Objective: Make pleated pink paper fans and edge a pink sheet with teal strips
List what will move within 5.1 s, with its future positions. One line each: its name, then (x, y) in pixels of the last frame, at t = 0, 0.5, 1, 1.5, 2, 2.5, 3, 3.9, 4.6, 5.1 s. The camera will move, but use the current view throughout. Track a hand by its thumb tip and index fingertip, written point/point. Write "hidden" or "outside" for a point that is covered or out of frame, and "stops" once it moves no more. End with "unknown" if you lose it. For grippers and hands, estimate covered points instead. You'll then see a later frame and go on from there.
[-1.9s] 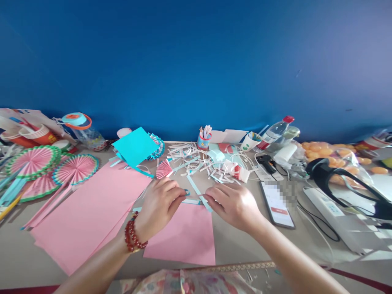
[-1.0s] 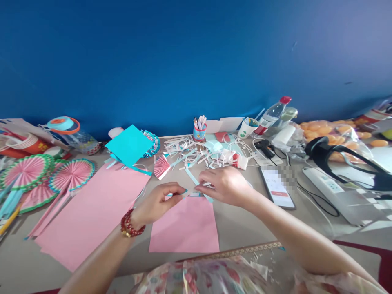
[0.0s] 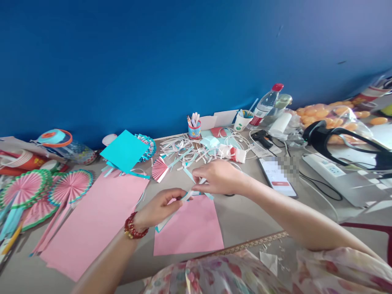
teal paper strip with tape: (173, 211) (185, 188) (187, 190) (185, 188) (185, 191) (185, 191) (178, 195) (165, 203) (172, 200) (186, 204)
left hand: (184, 200)/(191, 200) (188, 193)/(190, 203) (189, 193)/(194, 200) (186, 191)/(193, 194) (185, 195)/(194, 196) (185, 195)/(192, 200) (186, 185)/(187, 197) (173, 175)/(183, 182) (178, 186)/(188, 190) (189, 207)/(191, 217)
right hand: (195, 187)/(200, 183) (194, 183)/(201, 181) (193, 186)/(200, 183) (196, 181)/(199, 184) (192, 188)/(195, 185) (196, 185)/(194, 186) (194, 184)/(196, 186) (224, 161)/(217, 155) (205, 169)/(202, 161) (193, 199)/(199, 198)

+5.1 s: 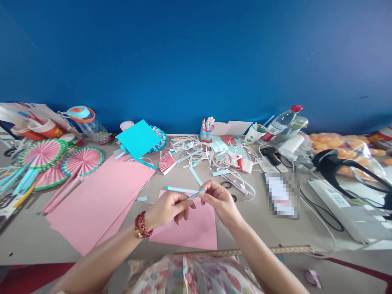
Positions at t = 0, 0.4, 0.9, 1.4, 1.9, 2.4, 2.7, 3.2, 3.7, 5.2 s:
teal paper strip with tape: (191, 198) (195, 211) (192, 211) (189, 179) (186, 182) (167, 195) (164, 201) (176, 190) (182, 180) (188, 178)
black-handled scissors: (227, 188) (227, 188) (227, 188) (227, 188) (227, 188) (227, 188) (228, 193) (230, 187) (188, 178) (199, 219)
left hand: (195, 200)/(193, 211) (178, 217)/(178, 228) (175, 213)/(176, 216) (174, 180)/(173, 187) (169, 180)/(164, 187) (161, 180)/(161, 179) (166, 182)/(166, 180) (164, 181)/(168, 181) (175, 191)/(176, 185) (177, 191)/(177, 189)
right hand: (200, 194)/(204, 194) (214, 205)/(219, 208) (212, 205)/(211, 201) (205, 176)/(203, 173) (204, 182)/(200, 179) (221, 182)/(218, 181) (242, 201)/(233, 193) (232, 194)/(230, 193) (184, 183)/(191, 179) (202, 227)/(209, 230)

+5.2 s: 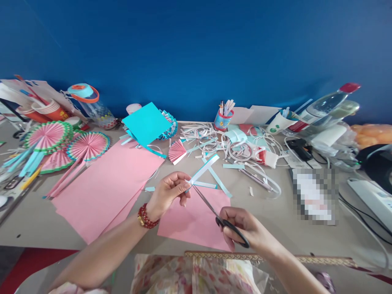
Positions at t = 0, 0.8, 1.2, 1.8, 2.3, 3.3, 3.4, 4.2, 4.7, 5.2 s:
teal paper strip with tape: (203, 169) (204, 169) (202, 172) (203, 172) (205, 174) (209, 196) (210, 198) (211, 210) (206, 239) (210, 225)
black-handled scissors: (220, 220) (225, 220) (223, 219) (223, 219) (228, 187) (240, 183) stops
left hand: (191, 183)/(190, 181) (190, 184)/(190, 181) (191, 185)/(190, 182) (193, 187)/(190, 185) (195, 187)/(191, 190) (200, 197)/(195, 198) (200, 198)/(195, 199) (183, 208)/(184, 206) (199, 240)/(199, 217) (196, 242)/(199, 219)
right hand: (222, 229)/(228, 232) (226, 229)/(230, 234) (225, 228)/(230, 233) (226, 228)/(231, 233) (221, 203)/(219, 192) (225, 202)/(222, 193) (223, 201)/(223, 205) (231, 209)/(226, 208) (213, 243)/(206, 242) (212, 245)/(203, 245)

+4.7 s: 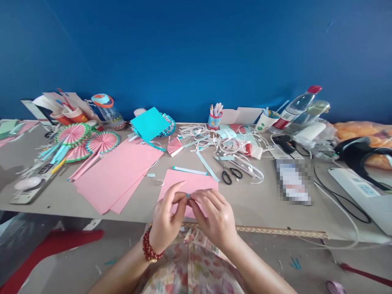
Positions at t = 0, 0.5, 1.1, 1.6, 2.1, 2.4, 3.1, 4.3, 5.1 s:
teal paper strip with tape: (189, 198) (192, 187) (194, 180) (193, 184) (166, 183) (171, 188) (183, 182) (182, 188) (184, 181)
white tape backing strip: hidden hidden hidden (198, 181) (276, 158) hidden hidden hidden hidden
left hand: (184, 199)/(185, 183) (182, 201)/(183, 181) (182, 197)/(182, 175) (181, 193)/(179, 171) (152, 187)/(156, 180) (155, 186)/(160, 183) (156, 186)/(157, 185) (162, 185)/(160, 190) (162, 176)/(161, 181)
right hand: (194, 201)/(188, 199) (193, 201)/(186, 201) (193, 194)/(187, 195) (206, 180)/(202, 183) (273, 162)/(273, 164) (206, 189)/(202, 171) (200, 191)/(196, 190) (201, 193)/(198, 189) (208, 182)/(210, 187)

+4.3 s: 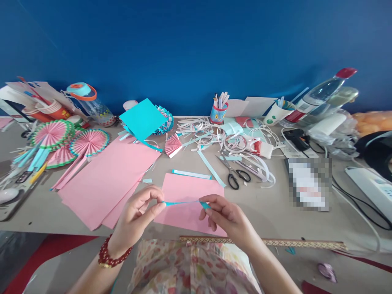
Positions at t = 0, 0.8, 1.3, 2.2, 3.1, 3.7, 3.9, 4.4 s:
teal paper strip with tape: (185, 203) (187, 193) (187, 179) (186, 183) (187, 174) (182, 171) stops
left hand: (161, 202)/(158, 208) (160, 188)/(158, 193) (167, 174)/(166, 179) (163, 182)/(165, 185) (163, 178)/(167, 179) (161, 170)/(161, 174) stops
right hand: (207, 208)/(202, 200) (215, 194)/(217, 200) (210, 179)/(210, 185) (209, 181)/(208, 185) (209, 171)/(207, 174) (202, 169)/(205, 174) stops

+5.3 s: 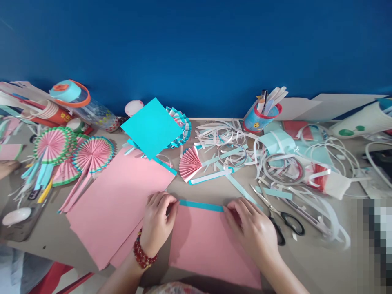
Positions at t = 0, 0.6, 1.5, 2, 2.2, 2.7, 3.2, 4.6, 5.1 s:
teal paper strip with tape: (201, 206) (201, 206) (200, 205) (200, 206) (200, 206) (200, 206) (200, 205) (201, 207) (211, 208)
left hand: (175, 202)/(175, 207) (174, 202)/(176, 207) (174, 202)/(175, 207) (175, 202)/(175, 207) (175, 202)/(175, 207) (174, 202)/(174, 201) (172, 203)/(175, 201) (178, 209)/(184, 199) (206, 255)/(206, 214)
right hand: (229, 207)/(230, 214) (229, 207)/(230, 214) (228, 206)/(230, 213) (228, 206)/(229, 213) (228, 207)/(229, 213) (228, 207)/(229, 213) (228, 207)/(229, 213) (224, 231)/(224, 209) (219, 203)/(218, 198)

